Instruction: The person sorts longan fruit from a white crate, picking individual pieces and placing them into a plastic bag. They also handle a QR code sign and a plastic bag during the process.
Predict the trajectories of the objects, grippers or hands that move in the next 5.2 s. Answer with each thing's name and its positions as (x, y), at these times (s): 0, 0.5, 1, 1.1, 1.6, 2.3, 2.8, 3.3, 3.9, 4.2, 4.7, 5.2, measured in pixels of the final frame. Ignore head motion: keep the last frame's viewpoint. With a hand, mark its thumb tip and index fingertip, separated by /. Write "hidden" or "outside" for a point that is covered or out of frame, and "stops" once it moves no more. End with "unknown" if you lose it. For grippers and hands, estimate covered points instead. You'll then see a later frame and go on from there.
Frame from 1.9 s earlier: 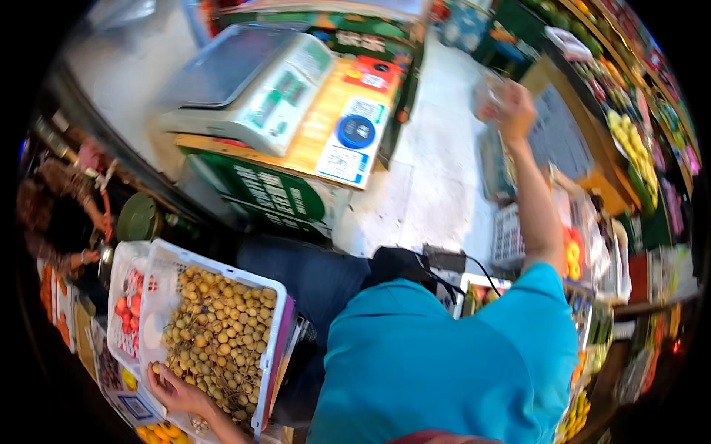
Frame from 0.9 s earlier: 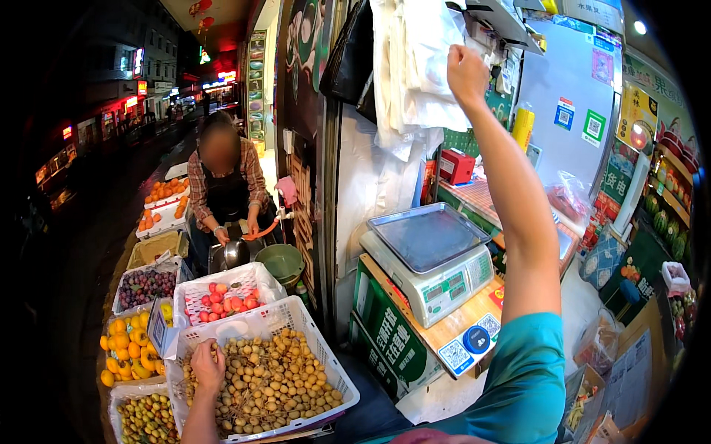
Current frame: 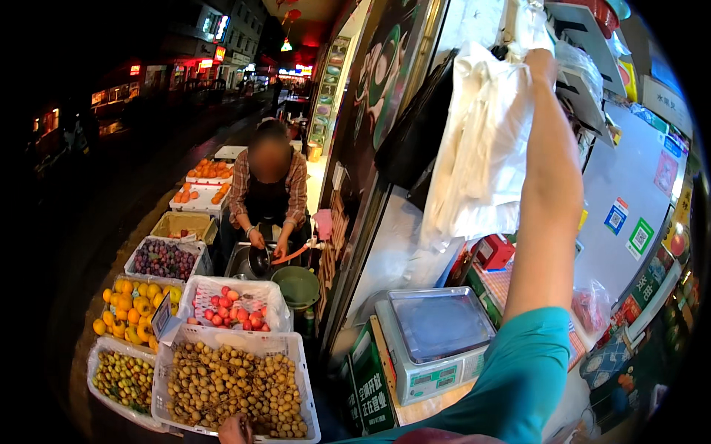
clear plastic bag: hidden hidden (261, 173) (212, 281) (201, 395) (192, 400) (191, 403) (186, 398) (197, 395) (209, 402) (209, 395) (212, 390)
left hand: (248, 425)/(242, 415) (250, 423)/(246, 416) (246, 420)/(241, 413) (238, 418)/(235, 413) (181, 410)/(190, 408) (186, 405)/(192, 410) (190, 406)/(193, 410) (174, 404)/(171, 400) (190, 404)/(186, 398) (180, 405)/(177, 402) (191, 403)/(190, 404) (191, 400)/(190, 401)

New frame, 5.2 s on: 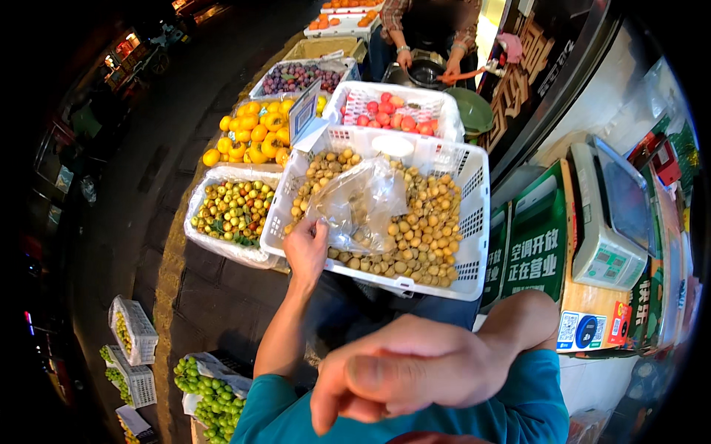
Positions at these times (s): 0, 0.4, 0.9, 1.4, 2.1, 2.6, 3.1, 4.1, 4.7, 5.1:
clear plastic bag: (359, 205) (360, 207) (321, 193) (316, 203) (367, 209) (385, 123) (399, 116) stops
single longan fruit: hidden hidden hidden hidden hidden hidden (370, 153) (378, 135) stops
left hand: (321, 221)/(318, 223) (322, 221)/(320, 223) (290, 207)/(288, 209) (284, 226)/(285, 227) (305, 255)/(308, 252) (345, 110)/(340, 114) (356, 141)/(373, 155) (375, 138)/(375, 130) stops
right hand: (354, 370)/(320, 420) (351, 364)/(341, 425) (632, 367)/(629, 362) (635, 372)/(638, 359) (385, 200)/(387, 168) (387, 109)/(394, 110) (376, 147)/(375, 139) (383, 137)/(379, 130) (384, 142)/(382, 136) (383, 142)/(381, 137)

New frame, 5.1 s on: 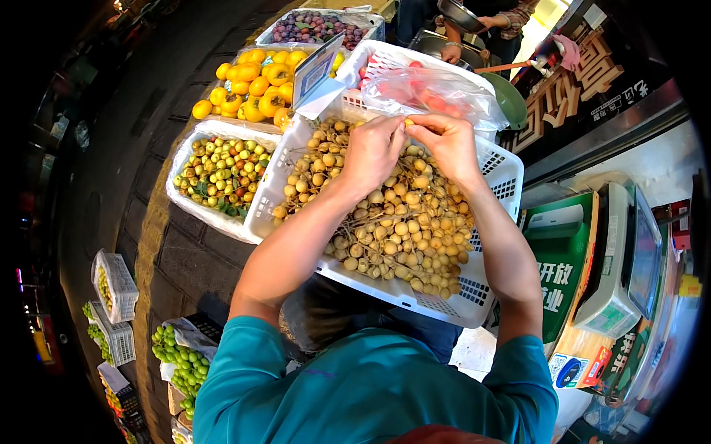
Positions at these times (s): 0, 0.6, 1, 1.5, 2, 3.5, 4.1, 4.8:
single longan fruit: (408, 122) (404, 121) (410, 116) (442, 94) (444, 93) (445, 90) hidden hidden
left hand: (401, 127)/(405, 116) (396, 117)/(402, 114) (395, 112)/(406, 116) (374, 106)/(375, 102) (385, 112)/(386, 109) (389, 114)/(390, 111) (388, 113)/(389, 109) (403, 119)/(402, 112)
right hand: (411, 127)/(408, 119) (408, 124)/(406, 117) (421, 117)/(411, 109) (437, 91)/(439, 88) (438, 89)/(439, 91) (446, 87)/(445, 93) (443, 88)/(447, 89) (419, 114)/(410, 110)

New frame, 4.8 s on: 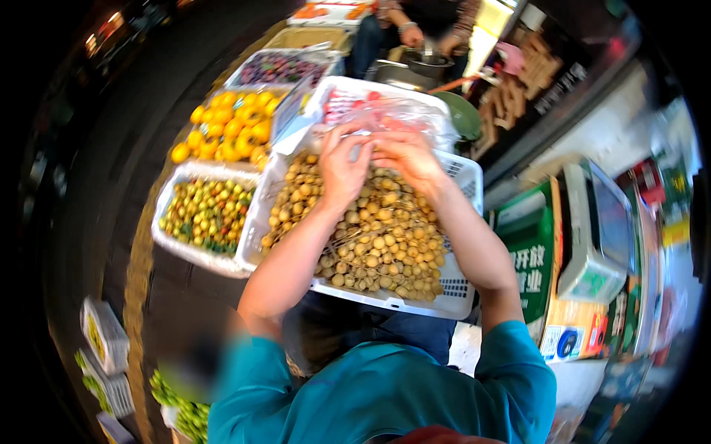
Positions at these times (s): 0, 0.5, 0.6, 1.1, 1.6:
left hand: (369, 144)/(367, 138) (387, 171)/(393, 165) (393, 181)/(398, 174) (381, 198)/(384, 192) (358, 223)/(355, 218)
right hand: (382, 137)/(374, 136) (563, 285)/(559, 274) (602, 343)/(605, 331) (623, 375)/(624, 363) (417, 197)/(415, 198)

